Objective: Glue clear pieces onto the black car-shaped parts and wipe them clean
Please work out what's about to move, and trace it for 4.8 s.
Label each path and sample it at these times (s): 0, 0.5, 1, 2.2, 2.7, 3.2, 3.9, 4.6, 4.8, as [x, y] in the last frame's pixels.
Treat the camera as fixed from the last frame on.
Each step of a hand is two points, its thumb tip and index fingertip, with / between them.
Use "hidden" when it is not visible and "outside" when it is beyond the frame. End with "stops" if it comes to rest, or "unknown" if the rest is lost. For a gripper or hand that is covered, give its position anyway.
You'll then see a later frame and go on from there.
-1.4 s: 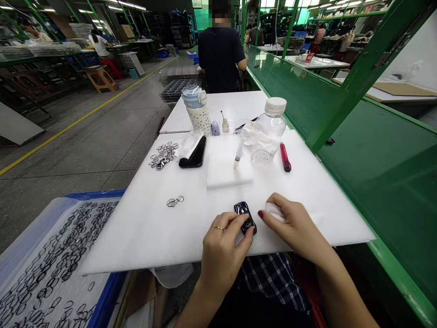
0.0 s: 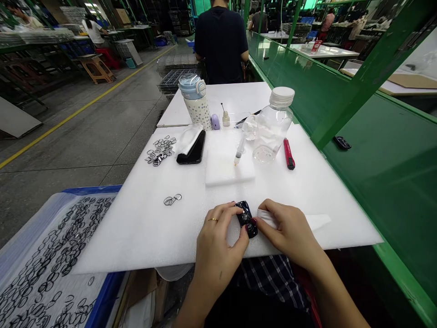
black car-shaped part: [247, 220] [246, 221] [246, 219] [238, 215] [434, 252] hidden hidden hidden hidden
black car-shaped part: [342, 143] [342, 143] [342, 143] [342, 143] [342, 143] [371, 171] [229, 226] [239, 229] [238, 226]
white wiping tissue: [290, 219] [292, 224] [280, 228] [297, 205] stops
glue syringe: [240, 149] [240, 149] [240, 149] [240, 149] [240, 149] [240, 149] [240, 149] [238, 158] [247, 163]
left hand: [239, 225]/[244, 212] [253, 232]/[248, 209] [235, 225]/[249, 208] unknown
right hand: [256, 219]/[262, 221] [266, 233]/[257, 224] [255, 242]/[244, 233] [247, 227]/[244, 202] [418, 249]/outside [361, 168]/[377, 166] [247, 172]/[250, 154] [226, 163]/[228, 171] [244, 150]/[236, 164]

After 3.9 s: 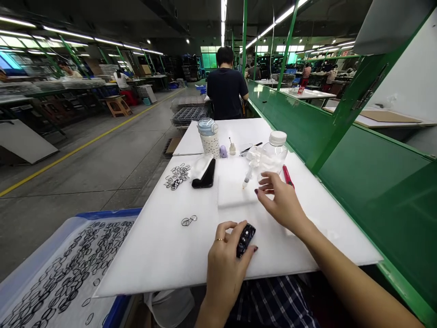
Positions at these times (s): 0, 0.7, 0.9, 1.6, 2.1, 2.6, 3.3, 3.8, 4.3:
black car-shaped part: [245, 240] [255, 239] [254, 236] [255, 230] [255, 230] [256, 230] [258, 234] [256, 241] [252, 234]
white wiping tissue: [300, 220] [300, 220] [300, 220] [300, 220] [300, 220] [300, 220] [300, 220] [289, 218] hidden
glue syringe: [249, 175] [248, 182] [256, 186] [285, 209] [283, 212] [284, 214] [251, 176] [246, 177] [246, 177]
left hand: [249, 244]/[247, 222] [259, 254]/[260, 228] [261, 245]/[258, 226] [262, 238]/[259, 230] [261, 238]/[260, 228] [261, 238]/[260, 227] [262, 245]/[259, 226] [257, 256]/[262, 233] [209, 220]/[212, 213]
right hand: [256, 193]/[257, 178] [240, 186]/[240, 193] [255, 176]/[248, 187] [304, 193]/[286, 228] [300, 197]/[284, 231] [299, 199]/[284, 232] [265, 156]/[251, 173] [285, 197]/[288, 204] unknown

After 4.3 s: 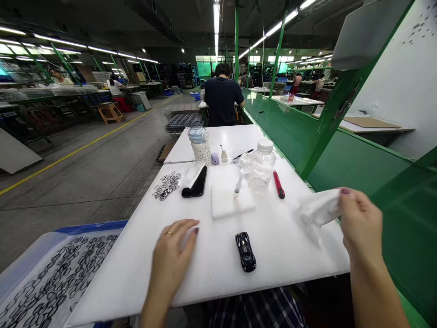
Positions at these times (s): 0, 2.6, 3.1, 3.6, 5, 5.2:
white wiping tissue: hidden hidden [322, 154] [285, 152] [239, 245] [236, 254]
clear bottle with white cap: [262, 164] hidden [295, 164] [267, 167] stops

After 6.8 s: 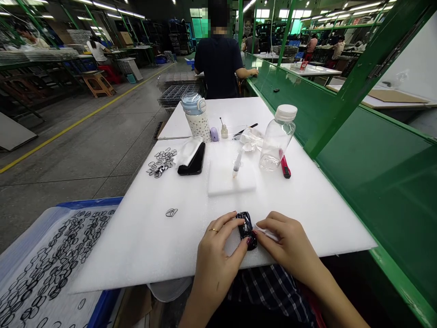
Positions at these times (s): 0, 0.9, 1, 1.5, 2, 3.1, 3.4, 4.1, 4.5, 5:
white wiping tissue: [265, 232] [265, 229] [265, 232] [256, 246] [278, 216] [301, 211] stops
left hand: [243, 237]/[245, 222] [247, 238]/[249, 221] [245, 237]/[249, 222] [240, 234]/[250, 222] [241, 235]/[250, 223] [239, 235]/[243, 210] [240, 239]/[241, 215] [242, 246]/[246, 224] [185, 169]/[195, 165] [177, 142]/[178, 151]
right hand: [257, 231]/[254, 233] [269, 233]/[261, 226] [267, 236]/[258, 227] [267, 253]/[255, 244] [272, 220]/[263, 211] [254, 238]/[246, 205] unknown

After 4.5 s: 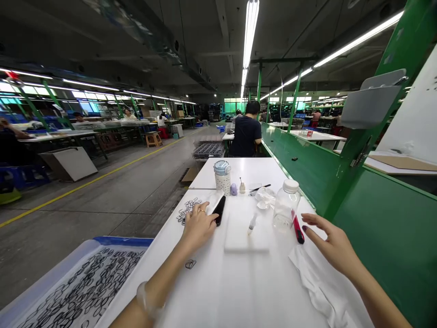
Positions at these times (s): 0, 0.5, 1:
left hand: [213, 219]/[220, 216] [210, 195]/[209, 202] [208, 199]/[205, 208]
right hand: [305, 226]/[300, 216] [308, 260]/[311, 264] [311, 193]/[313, 201]

